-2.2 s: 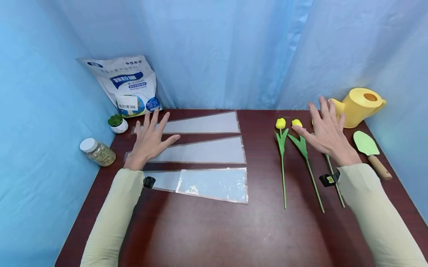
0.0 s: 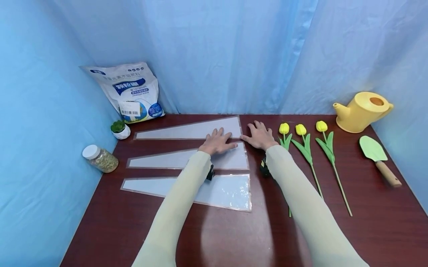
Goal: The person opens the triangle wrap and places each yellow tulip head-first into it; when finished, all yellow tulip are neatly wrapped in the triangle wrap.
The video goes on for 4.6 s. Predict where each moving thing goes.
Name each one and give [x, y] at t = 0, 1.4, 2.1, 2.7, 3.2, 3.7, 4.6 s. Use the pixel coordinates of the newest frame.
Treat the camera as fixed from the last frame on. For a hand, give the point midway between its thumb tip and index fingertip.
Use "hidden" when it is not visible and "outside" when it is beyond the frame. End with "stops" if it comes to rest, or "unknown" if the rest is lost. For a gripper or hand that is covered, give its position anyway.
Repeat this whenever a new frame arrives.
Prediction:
right hand: [249, 130] [247, 130] [243, 130] [244, 123] [244, 119] [243, 118] [239, 122]

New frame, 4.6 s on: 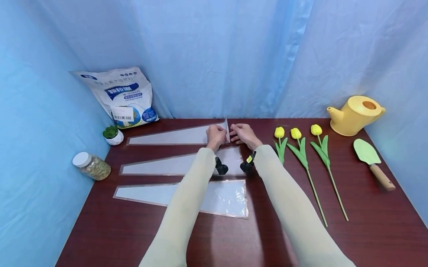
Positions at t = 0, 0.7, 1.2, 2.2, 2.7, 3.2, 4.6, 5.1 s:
right hand: [234, 126] [231, 130] [236, 129] [239, 131] [254, 122] [277, 130] [286, 179] [288, 178]

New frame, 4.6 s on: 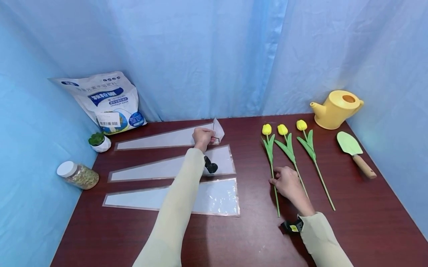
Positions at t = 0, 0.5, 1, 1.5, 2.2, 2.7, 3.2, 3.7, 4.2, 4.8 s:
yellow tulip with green stem: [271, 162] [271, 162] [270, 161] [269, 156] [277, 150] [285, 149] [290, 147] [290, 142] [285, 133] [278, 123]
right hand: [274, 175] [276, 174] [273, 172] [270, 168] [273, 161] [278, 155] [279, 151] [277, 144] [271, 134] [264, 124]

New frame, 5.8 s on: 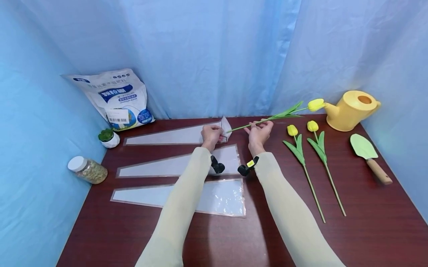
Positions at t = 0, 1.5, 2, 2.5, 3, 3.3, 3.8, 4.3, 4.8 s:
yellow tulip with green stem: [271, 119] [255, 119] [251, 120] [246, 122] [241, 124] [237, 124] [234, 126] [231, 127] [226, 129]
left hand: [227, 129] [229, 125] [231, 125] [234, 124] [234, 125] [236, 125] stops

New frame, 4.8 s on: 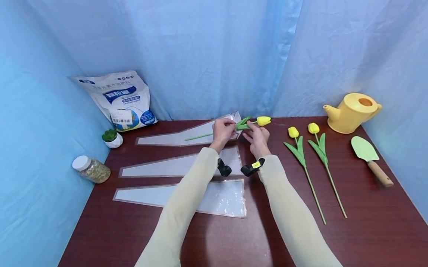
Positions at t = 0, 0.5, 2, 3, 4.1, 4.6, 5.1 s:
clear triangular flower wrap: [197, 136] [196, 135] [205, 131] [204, 131] [206, 131] stops
yellow tulip with green stem: [227, 130] [224, 130] [222, 131] [223, 131] [215, 134] [212, 134] [207, 134]
left hand: [240, 124] [239, 124] [218, 128] [214, 129] [217, 130] stops

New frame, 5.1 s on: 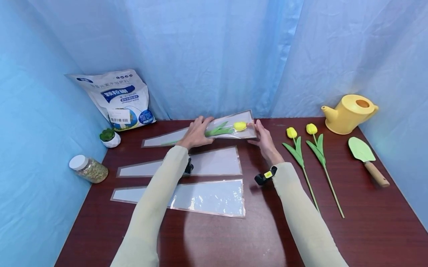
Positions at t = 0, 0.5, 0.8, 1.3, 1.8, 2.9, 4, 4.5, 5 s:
clear triangular flower wrap: [209, 131] [206, 130] [202, 130] [199, 131] stops
yellow tulip with green stem: [206, 133] [203, 132] [200, 133] [195, 134] [194, 134] stops
left hand: [218, 128] [217, 127] [214, 127] [209, 130] [207, 131] [203, 125] [220, 167] [229, 175] unknown
right hand: [255, 123] [250, 125] [250, 131] [246, 135] [245, 137] [251, 130] [254, 160] [247, 164] [245, 162]

